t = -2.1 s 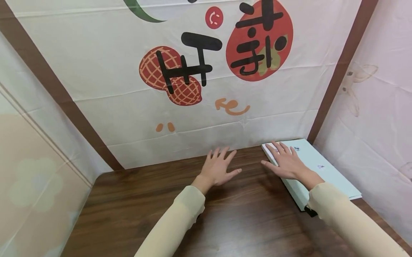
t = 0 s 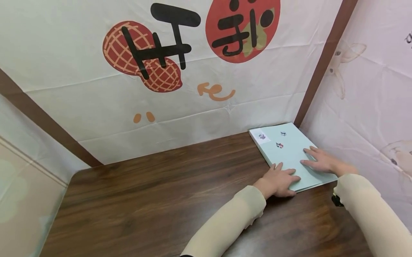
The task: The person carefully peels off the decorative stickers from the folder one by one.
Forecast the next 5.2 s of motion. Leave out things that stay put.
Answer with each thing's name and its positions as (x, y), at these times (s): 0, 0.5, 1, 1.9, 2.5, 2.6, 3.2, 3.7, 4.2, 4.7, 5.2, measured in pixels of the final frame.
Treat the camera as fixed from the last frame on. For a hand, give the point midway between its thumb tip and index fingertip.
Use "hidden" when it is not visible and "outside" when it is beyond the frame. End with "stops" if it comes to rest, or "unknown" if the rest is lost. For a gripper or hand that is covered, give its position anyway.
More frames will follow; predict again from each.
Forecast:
light green folder: (290, 155) (287, 156) (280, 157) (269, 160) (261, 163) (260, 163) (250, 167) (244, 170) (237, 173) (232, 176) (227, 177)
left hand: (290, 186) (284, 187) (274, 190) (260, 193) (249, 196) (248, 197) (236, 200) (229, 204) (221, 208) (215, 211) (208, 214)
right hand: (294, 155) (290, 156) (282, 157) (271, 161) (262, 164) (262, 164) (252, 167) (248, 168) (243, 169) (238, 171) (234, 174)

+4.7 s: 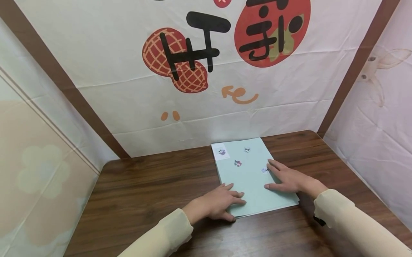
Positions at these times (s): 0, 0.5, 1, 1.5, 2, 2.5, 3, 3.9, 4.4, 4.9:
light green folder: (253, 176) (248, 177) (243, 178) (236, 179) (230, 180) (225, 181) stops
left hand: (233, 210) (226, 212) (218, 214) (209, 215) (201, 216) (195, 217) (195, 217) (206, 199) unknown
right hand: (258, 174) (253, 176) (248, 178) unknown

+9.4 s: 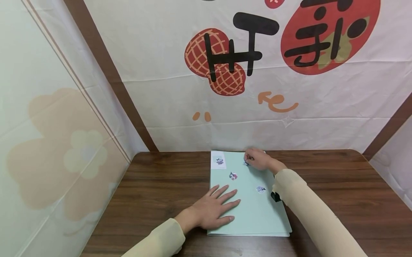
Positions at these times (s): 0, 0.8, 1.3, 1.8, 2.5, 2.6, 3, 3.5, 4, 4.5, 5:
blue cartoon sticker: (247, 163) (247, 163) (246, 163) (247, 163) (247, 163) (246, 163) (247, 163) (247, 162) (248, 161) (257, 161) (273, 161)
right hand: (237, 160) (238, 160) (238, 159) (239, 159) (239, 159) (239, 159) (239, 158) (239, 157) (240, 158) (249, 160) (265, 161)

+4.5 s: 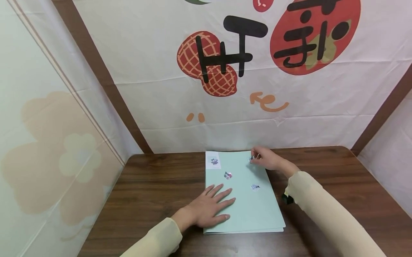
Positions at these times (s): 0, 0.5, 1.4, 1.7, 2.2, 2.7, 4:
blue cartoon sticker: (251, 160) (267, 159) (288, 161) (291, 161) stops
right hand: (243, 159) (259, 159) (279, 159) (283, 160) (284, 160) (283, 161) (284, 157)

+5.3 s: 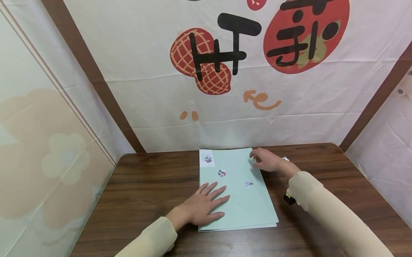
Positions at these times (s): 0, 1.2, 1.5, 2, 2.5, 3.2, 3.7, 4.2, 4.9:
right hand: (243, 160) (220, 168) (215, 168) (212, 170) stops

